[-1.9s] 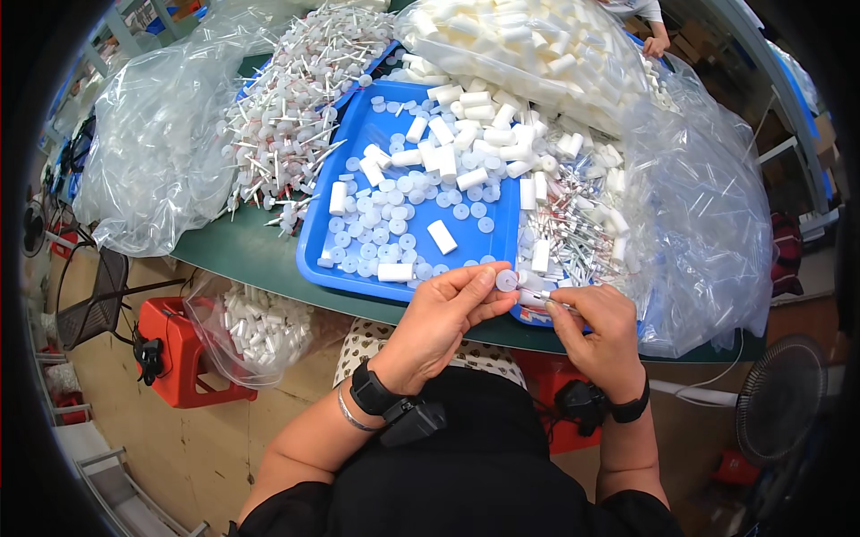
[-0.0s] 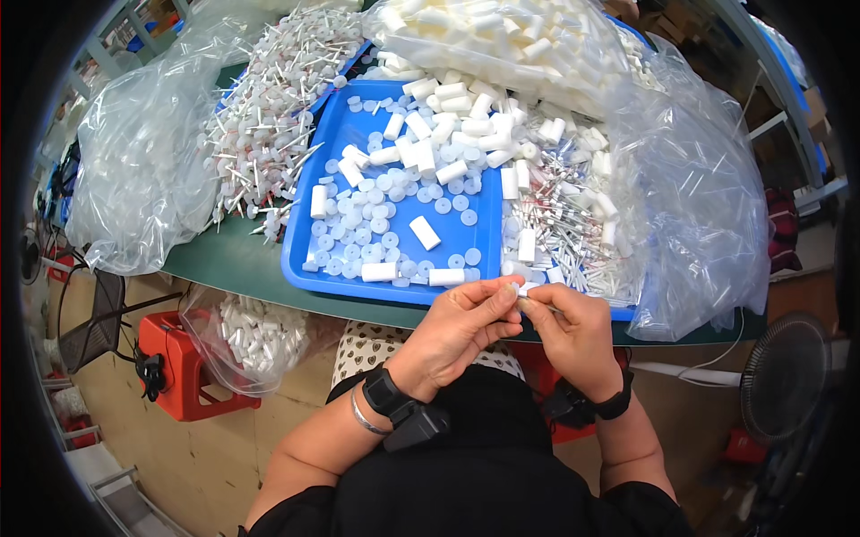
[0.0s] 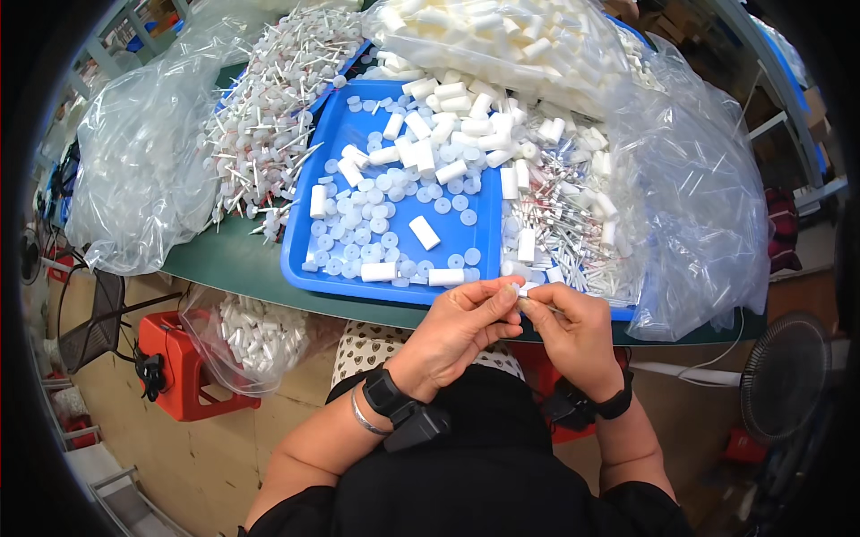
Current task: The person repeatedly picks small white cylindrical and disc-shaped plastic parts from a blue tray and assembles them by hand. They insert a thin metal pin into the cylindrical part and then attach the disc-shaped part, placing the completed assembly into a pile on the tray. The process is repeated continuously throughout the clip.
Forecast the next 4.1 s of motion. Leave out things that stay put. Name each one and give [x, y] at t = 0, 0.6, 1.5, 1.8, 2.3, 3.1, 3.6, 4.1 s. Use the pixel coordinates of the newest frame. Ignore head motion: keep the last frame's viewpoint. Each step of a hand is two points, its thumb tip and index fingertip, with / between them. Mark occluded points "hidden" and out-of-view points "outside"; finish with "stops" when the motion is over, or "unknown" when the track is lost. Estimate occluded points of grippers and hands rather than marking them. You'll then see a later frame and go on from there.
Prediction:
translucent plastic disc: [517, 287] [479, 273] [481, 265] [502, 279] [301, 133] hidden hidden hidden
thin white-tipped pin: [527, 291] [499, 299] [512, 280] [521, 289] [329, 130] hidden hidden hidden
thin white-tipped pin: hidden hidden hidden hidden hidden [601, 248] [567, 267] [559, 275]
left hand: [504, 288]/[521, 283] [463, 262]/[481, 268] [469, 258]/[485, 262] [489, 276]/[503, 275] [273, 146]/[309, 135] [401, 251]/[402, 249] [388, 228]/[389, 202] [383, 209]/[378, 202]
right hand: [528, 307]/[531, 305] [592, 286]/[592, 280] [551, 301]/[553, 295] [532, 298]/[533, 293] [576, 256]/[583, 246] [589, 256]/[592, 252] [550, 278]/[555, 274] [542, 287]/[543, 281]

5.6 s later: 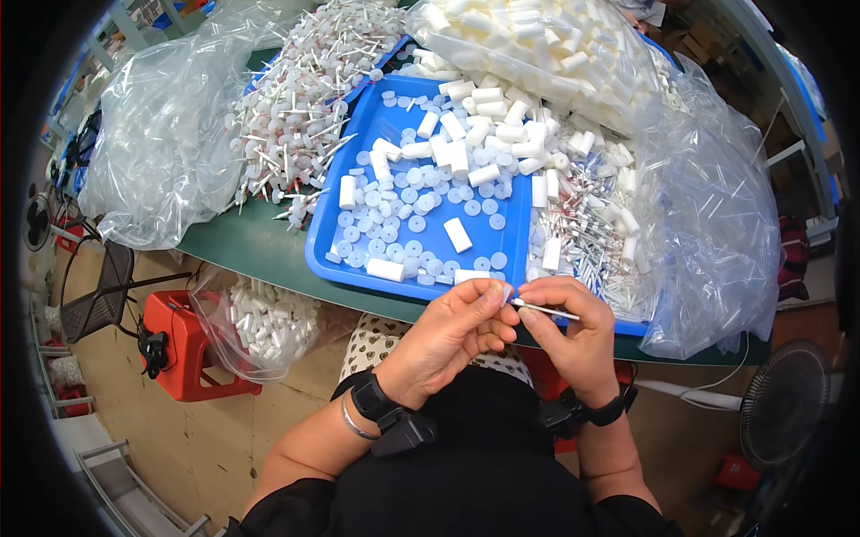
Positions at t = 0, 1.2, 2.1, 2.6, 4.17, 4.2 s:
translucent plastic disc: [508, 293] [501, 284] [504, 273] [496, 271] hidden hidden
thin white-tipped pin: [544, 309] [525, 305] [534, 286] [527, 284] hidden hidden
left hand: [491, 288]/[507, 295] [487, 276]/[504, 286] [493, 267]/[509, 268] [486, 267]/[501, 268] [443, 268]/[451, 258] [441, 267]/[449, 258]
right hand: [527, 311]/[528, 297] [602, 303]/[604, 304] [568, 303]/[571, 295] [560, 304]/[565, 296] [590, 263]/[594, 262] [592, 261]/[596, 261]

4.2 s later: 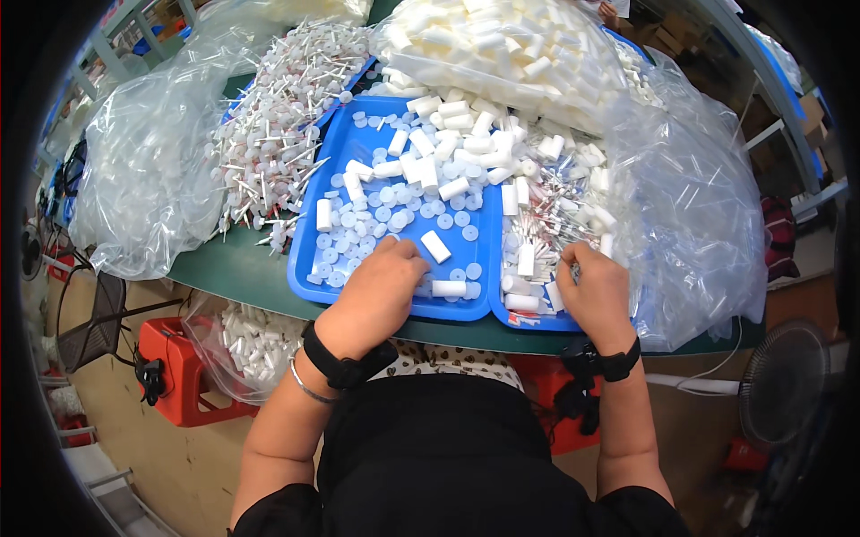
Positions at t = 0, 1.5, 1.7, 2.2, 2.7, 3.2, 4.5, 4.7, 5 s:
translucent plastic disc: hidden [493, 296] [499, 296] [469, 280] [484, 270] [497, 254] [463, 232] hidden hidden
thin white-tipped pin: hidden [508, 306] [510, 299] [496, 299] [507, 288] [527, 267] [485, 247] hidden hidden
left hand: [419, 281]/[426, 272] [482, 290]/[495, 283] [483, 296]/[501, 291] [455, 276]/[473, 274] [473, 262]/[488, 263] [490, 246]/[500, 244] [452, 234]/[463, 226] [271, 132]/[296, 129] [427, 249]/[435, 222]
right hand: [569, 264]/[573, 263] [518, 311]/[525, 310] [511, 310]/[517, 311] [575, 288]/[574, 281] [590, 295]/[591, 298] [562, 286]/[563, 274] [510, 276]/[505, 254] [567, 243]/[567, 226] [552, 249]/[555, 242]

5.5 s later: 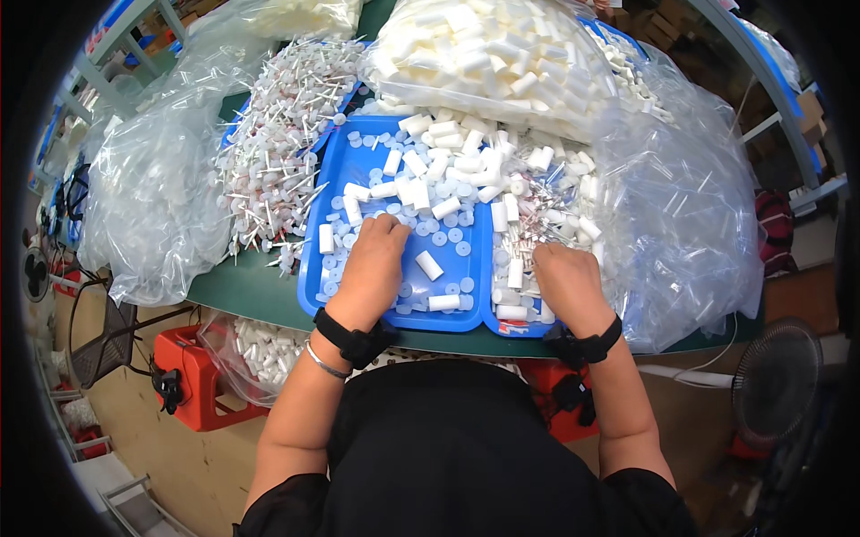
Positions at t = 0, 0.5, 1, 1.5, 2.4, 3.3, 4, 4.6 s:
translucent plastic disc: hidden [422, 256] [474, 266] [498, 286] [504, 279] [506, 283] [494, 285] [458, 261]
thin white-tipped pin: hidden [574, 250] [595, 236] [562, 271] [547, 269] [533, 288] [503, 288] [478, 278]
left hand: [392, 253]/[408, 233] [426, 262]/[431, 242] [467, 264]/[479, 263] [486, 273]/[509, 271] [488, 273]/[507, 271] [495, 274]/[503, 266] [482, 284]/[500, 281] [445, 258]/[465, 261]
right hand: [539, 264]/[546, 265] [576, 251]/[577, 248] [595, 243]/[599, 241] [589, 265]/[585, 257] [576, 268]/[575, 258] [532, 293]/[535, 283] [517, 304]/[512, 289] [570, 293]/[569, 287]

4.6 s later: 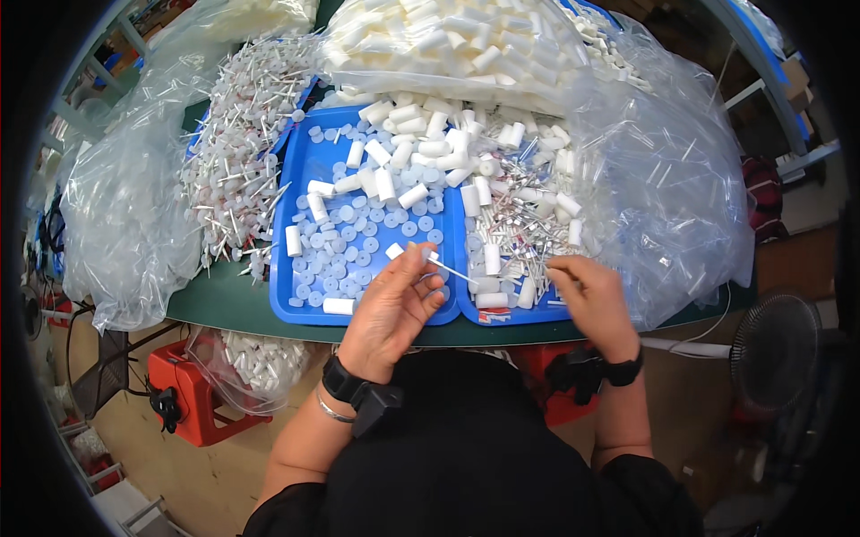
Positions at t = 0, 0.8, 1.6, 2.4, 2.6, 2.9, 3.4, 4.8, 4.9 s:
translucent plastic disc: [427, 254] [459, 262] [473, 256] [454, 266] [439, 271] [425, 275] [454, 279] hidden hidden
thin white-tipped pin: [450, 270] [474, 271] [500, 265] [477, 275] [461, 280] [458, 283] [476, 288] hidden hidden
left hand: [413, 253]/[435, 253] [442, 254]/[464, 260] [455, 246]/[477, 249] [433, 259]/[455, 251] [421, 272]/[437, 262] [410, 272]/[428, 264] [438, 276]/[454, 263] [227, 156]/[238, 142] [301, 175]/[302, 160]
right hand: [551, 277]/[550, 269] [576, 272]/[573, 268] [519, 283]/[514, 267] [508, 293]/[505, 274] [505, 288]/[505, 281] [491, 296]/[489, 286] [482, 293]/[483, 287] [549, 240]/[545, 228] [552, 244]/[552, 226]

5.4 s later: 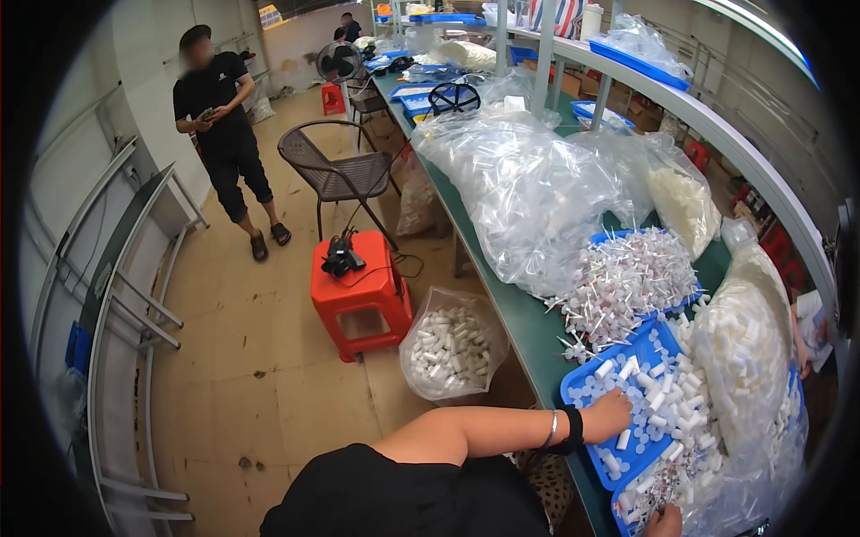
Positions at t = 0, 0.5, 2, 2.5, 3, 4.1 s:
thin white-tipped pin: hidden hidden [656, 481] [639, 479] [630, 484] [640, 476]
left hand: [609, 425]/[613, 426] [625, 416]/[632, 414] [639, 460]/[639, 469] [637, 462]/[637, 469] [636, 464]/[633, 473] [642, 448]/[640, 458]
right hand: [657, 511]/[662, 508] [677, 506]/[682, 506] [646, 480]/[651, 475] [636, 484]/[636, 482] [630, 489]/[635, 484] [648, 523]/[654, 518]

